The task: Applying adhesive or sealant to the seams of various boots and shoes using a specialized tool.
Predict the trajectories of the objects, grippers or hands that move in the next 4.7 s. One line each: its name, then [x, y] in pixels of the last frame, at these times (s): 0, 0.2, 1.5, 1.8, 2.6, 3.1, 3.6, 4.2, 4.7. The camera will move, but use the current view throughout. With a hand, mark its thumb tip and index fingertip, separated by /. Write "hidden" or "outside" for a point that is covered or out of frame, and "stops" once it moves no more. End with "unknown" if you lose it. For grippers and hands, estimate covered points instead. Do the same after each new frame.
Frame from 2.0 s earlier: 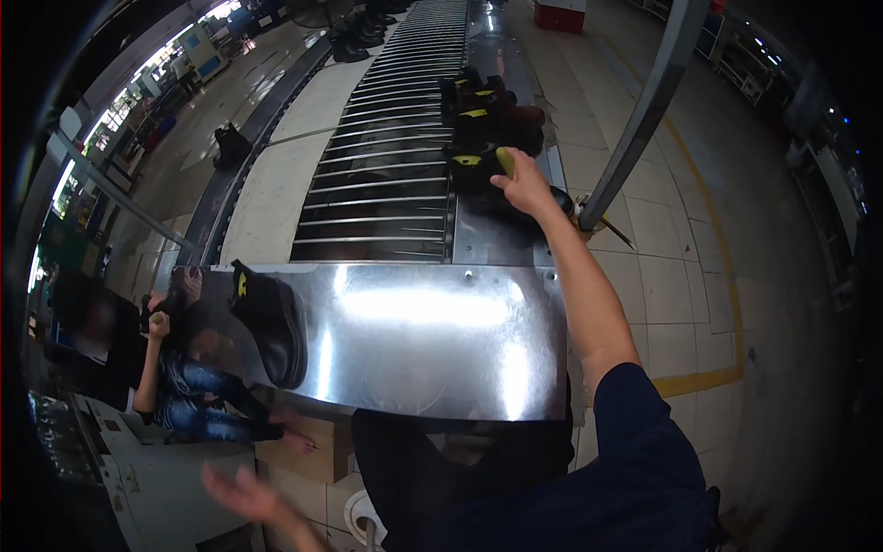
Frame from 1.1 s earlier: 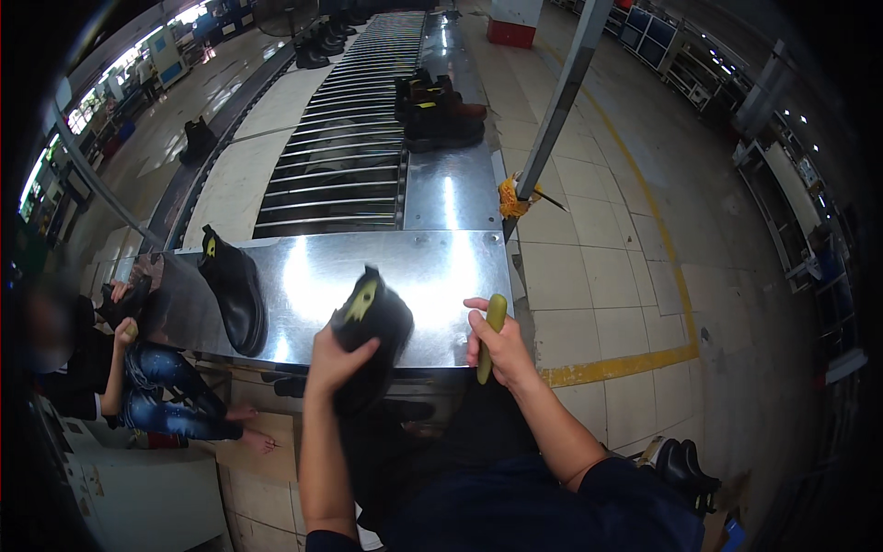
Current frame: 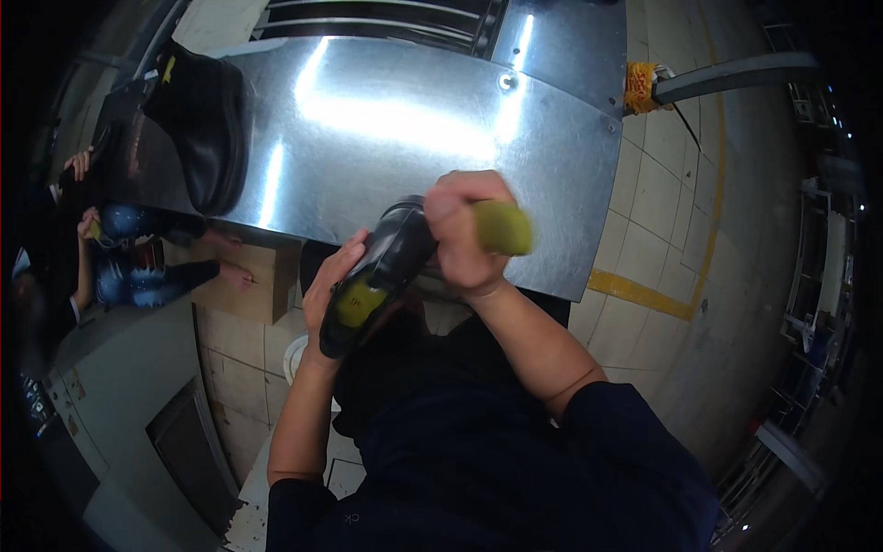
yellow-green stick tool: [486, 228] [492, 161] [440, 140] [393, 136] [451, 193] [486, 236] [547, 301] [559, 338] [558, 186]
black leather ankle boot: [378, 279] [384, 281] [361, 268] [353, 280] [371, 273] [381, 272] [424, 274] [431, 243] [434, 251]
left hand: [392, 298]/[359, 245] [393, 307]/[358, 263] [369, 297]/[337, 264] [338, 263]/[317, 235] [374, 275]/[363, 258] [386, 260]/[375, 253] [441, 247]/[405, 226] [317, 205]/[331, 135] [431, 321]/[388, 270]
right hand: [441, 177]/[445, 184] [487, 114]/[474, 144] [417, 96]/[411, 134] [354, 109]/[359, 144] [455, 156]/[430, 178] [462, 221]/[459, 235] [524, 303]/[513, 308] [556, 315]/[537, 323] [569, 142]/[538, 156]

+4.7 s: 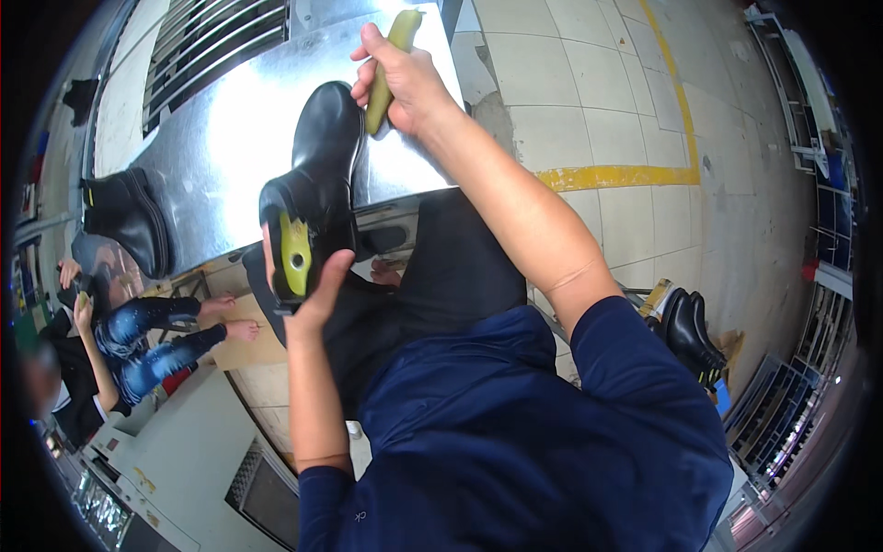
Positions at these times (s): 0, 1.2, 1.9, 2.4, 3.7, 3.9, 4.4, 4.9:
yellow-green stick tool: [390, 69] [331, 15] [306, 53] [262, 152] [324, 246] [285, 269] outside outside
black leather ankle boot: [317, 186] [283, 197] [267, 208] [256, 223] hidden hidden hidden hidden
left hand: [347, 252]/[285, 221] [247, 262]/[244, 224] [234, 245]/[243, 216] [227, 255]/[238, 231] outside [163, 430]/[165, 439] [263, 144]/[231, 138] [270, 140]/[241, 135]
right hand: [366, 29]/[358, 58] outside/[305, 20] [260, 54]/[276, 73] [236, 147]/[244, 167] [303, 276]/[303, 262] [270, 286]/[259, 268] outside outside

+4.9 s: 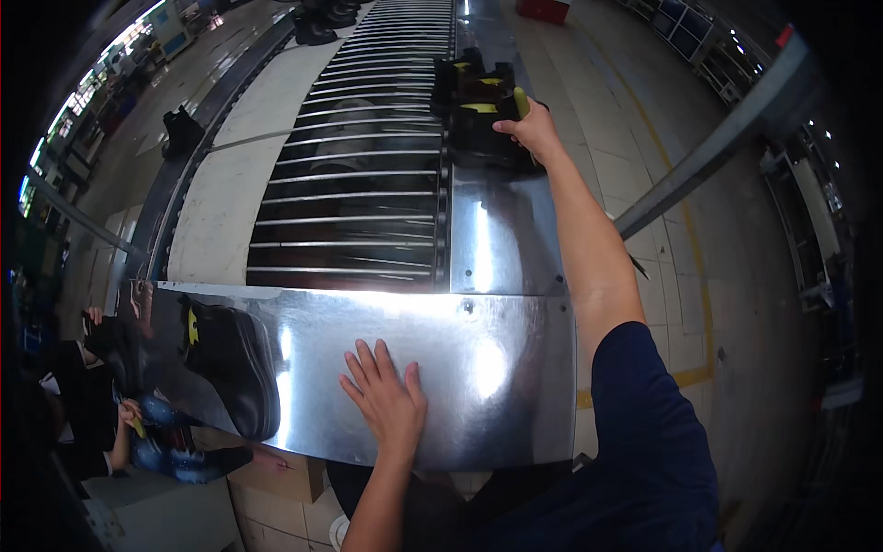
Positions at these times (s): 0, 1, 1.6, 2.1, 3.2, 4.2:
yellow-green stick tool: [521, 105] [548, 152] [532, 132] [510, 196] [508, 117] [530, 423]
black leather ankle boot: [494, 139] [519, 330] [519, 330] [519, 330] [519, 330] [472, 397]
brown leather ankle boot: [488, 95] [488, 95] [509, 146] [512, 250] [524, 240] [524, 240]
black leather ankle boot: [459, 80] [459, 80] [459, 80] [459, 80] [496, 155] [503, 174]
right hand: [494, 124]/[507, 106] [524, 160]/[528, 147] [533, 137]/[535, 127] [505, 215]/[510, 204] [527, 124]/[522, 115] [503, 401]/[497, 379]

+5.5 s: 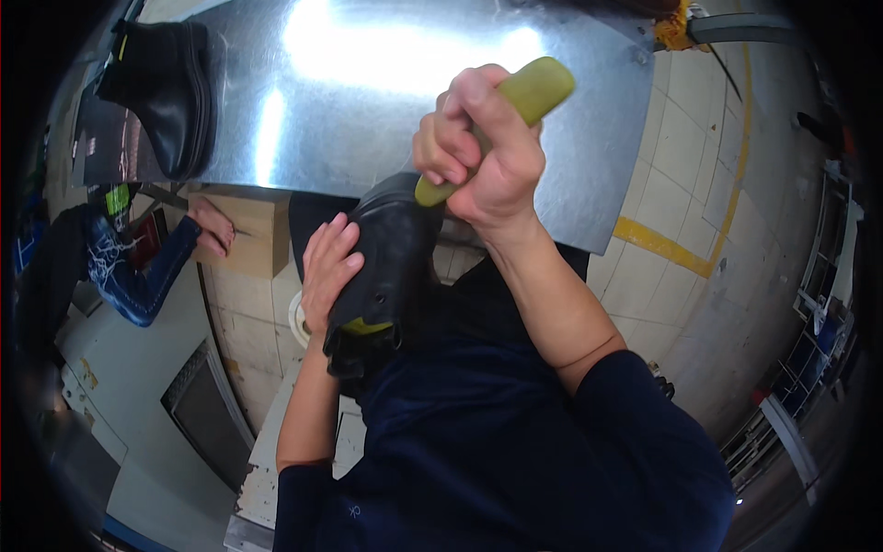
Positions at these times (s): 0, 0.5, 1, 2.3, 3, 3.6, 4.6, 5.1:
yellow-green stick tool: [494, 131] [505, 151] [540, 132] [256, 51] [769, 74] [563, 178] [367, 13] outside
black leather ankle boot: [386, 273] [371, 263] [394, 254] [419, 200] [395, 118] [417, 117] [324, 144] [318, 144]
left hand: [390, 281]/[357, 247] [387, 283]/[348, 244] [377, 270]/[373, 220] [424, 256]/[463, 232] [438, 88]/[388, 71] [433, 37]/[275, 43] [285, 142]/[285, 111] [287, 136]/[289, 113]
right hand: [464, 74]/[451, 109] [505, 90]/[485, 128] [539, 69]/[516, 99] [202, 67]/[232, 65] unknown

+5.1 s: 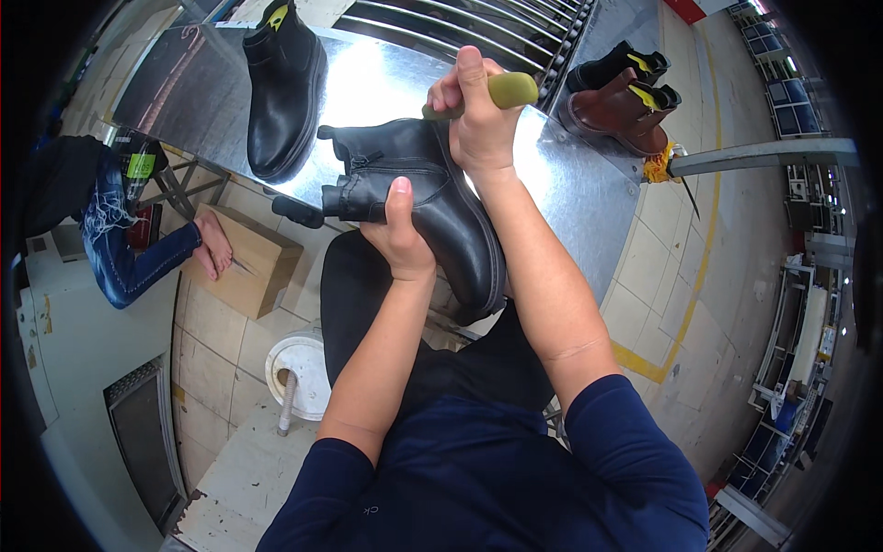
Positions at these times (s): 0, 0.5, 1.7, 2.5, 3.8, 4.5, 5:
yellow-green stick tool: [483, 97] [489, 106] [538, 140] [490, 74] [601, 278] [594, 217] [600, 249]
black leather ankle boot: [421, 200] [421, 205] [448, 210] [451, 211] [484, 254] [476, 262] [470, 229]
left hand: [398, 183]/[397, 166] [403, 182]/[396, 160] [413, 200]/[426, 173] [458, 213]/[397, 169] [429, 296]/[402, 206] [436, 299]/[437, 235] [452, 235]/[367, 150]
right hand: [469, 55]/[453, 85] [460, 70]/[459, 100] [532, 93]/[523, 90] [470, 40]/[473, 43] [627, 248]/[609, 241] [591, 183]/[583, 190] [610, 213]/[599, 214]

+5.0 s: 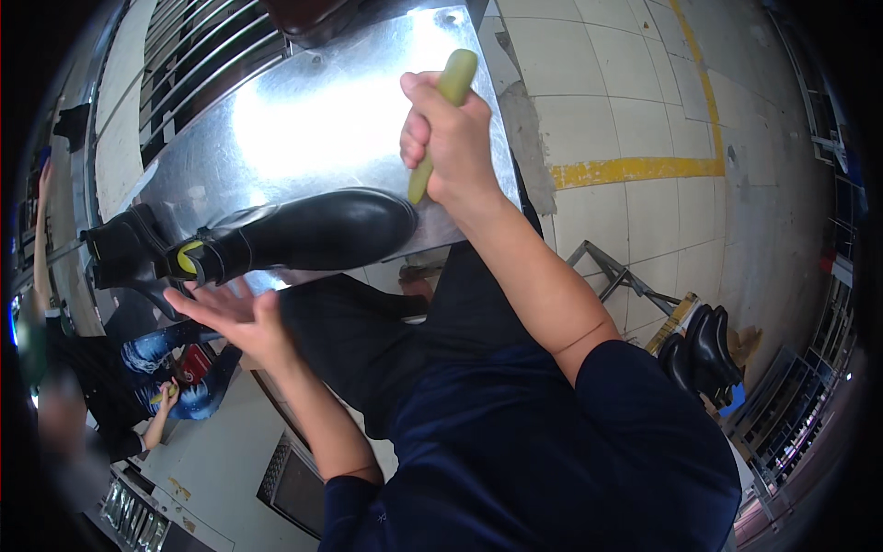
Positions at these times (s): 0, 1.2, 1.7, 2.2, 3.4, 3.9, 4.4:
yellow-green stick tool: [441, 126] [392, 188] [256, 181] [444, 80] [441, 78] [449, 90] [442, 117]
black leather ankle boot: [297, 237] [266, 273] [272, 278] [318, 189] outside hidden hidden
left hand: [267, 274]/[175, 283] [276, 280]/[233, 257] [285, 297]/[243, 260] [306, 168]/[220, 144] outside outside outside
right hand: [404, 81]/[408, 89] [332, 155]/[353, 152] [210, 194]/[230, 177] [407, 48]/[402, 50] [402, 45]/[409, 54] [430, 62]/[424, 56] [404, 91]/[406, 91]

